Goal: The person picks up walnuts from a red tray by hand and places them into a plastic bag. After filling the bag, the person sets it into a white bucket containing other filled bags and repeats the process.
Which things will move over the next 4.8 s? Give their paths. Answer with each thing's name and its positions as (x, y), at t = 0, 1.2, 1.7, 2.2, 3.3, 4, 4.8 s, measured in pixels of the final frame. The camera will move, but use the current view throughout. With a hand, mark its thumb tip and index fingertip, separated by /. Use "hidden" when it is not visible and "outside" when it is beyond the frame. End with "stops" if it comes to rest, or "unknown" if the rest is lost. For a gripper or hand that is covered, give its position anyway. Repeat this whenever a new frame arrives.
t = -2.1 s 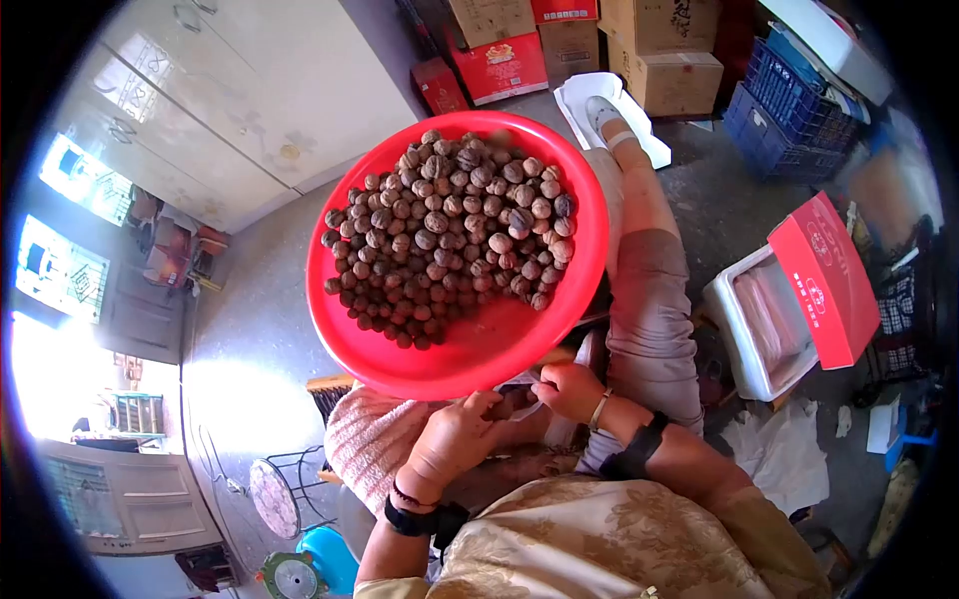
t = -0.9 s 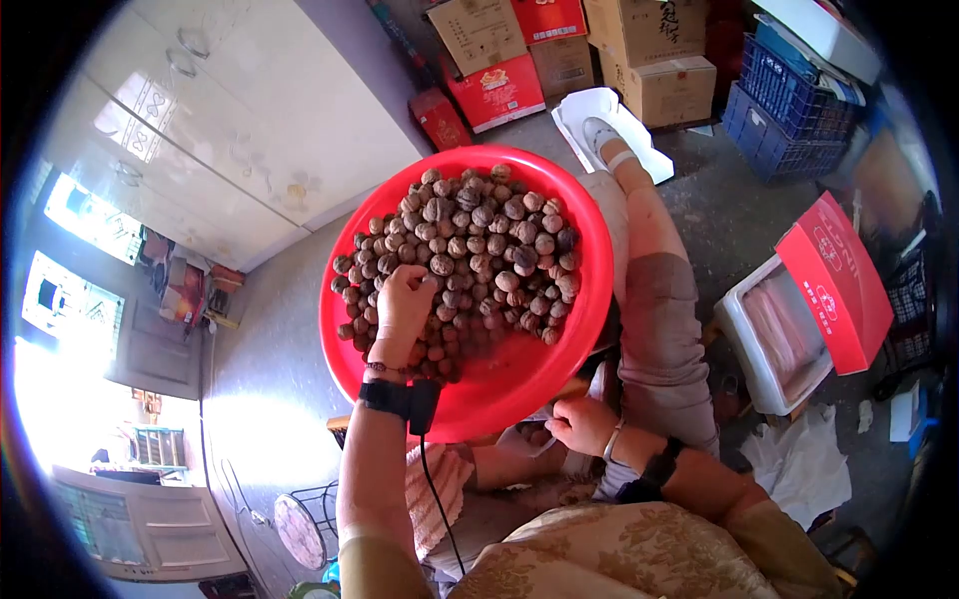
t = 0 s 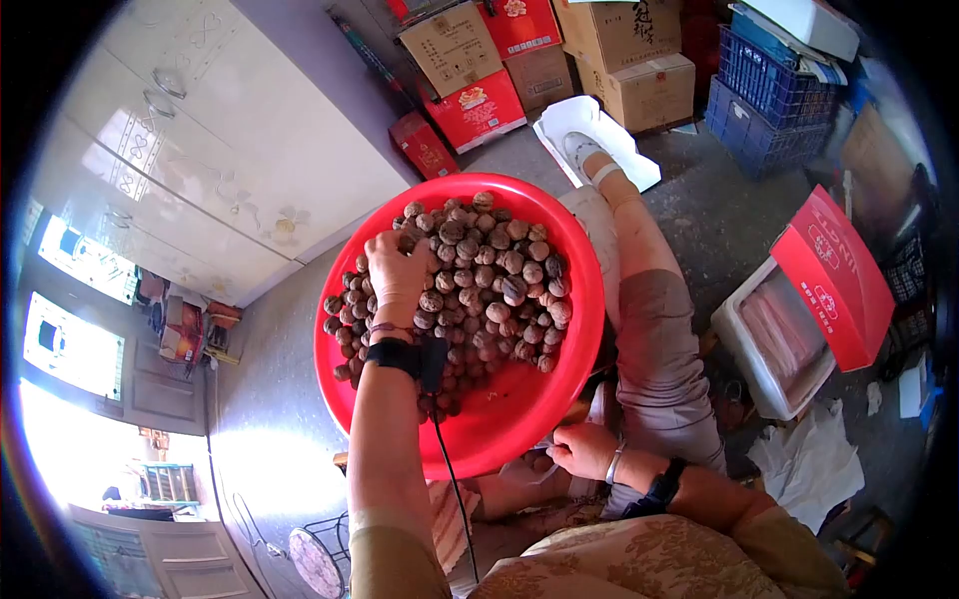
brown walnut: hidden (397, 300) (378, 368) (453, 470) (485, 486) (484, 489) hidden
left hand: (422, 245)/(403, 232) (400, 301)/(406, 306) (374, 373)/(383, 369) (449, 482)/(446, 463) (505, 482)/(495, 471) (498, 486)/(490, 471) (501, 474)/(496, 451)

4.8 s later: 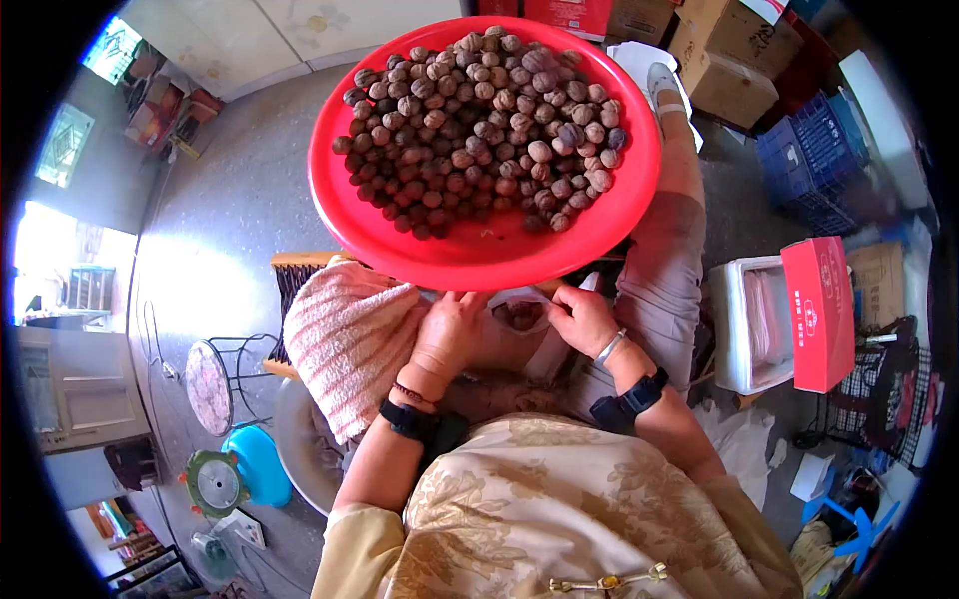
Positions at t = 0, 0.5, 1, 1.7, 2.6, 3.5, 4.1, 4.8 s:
clear plastic bag of walnuts: (518, 314) (523, 319) (477, 362) (263, 455) (334, 466) (375, 444) (382, 425) hidden
left hand: (481, 312)/(488, 282) (499, 320)/(500, 302) (432, 359)/(433, 357) (246, 459)/(254, 464) (323, 475)/(327, 477) (365, 468)/(358, 465) (383, 451)/(374, 432) (296, 382)/(296, 376)
right hand: (547, 303)/(557, 307) (541, 305)/(553, 308) (548, 292)/(557, 303) (548, 296)/(564, 307) (547, 314)/(562, 311) (550, 317)/(556, 308) (544, 316)/(545, 310) (571, 302)/(582, 306)

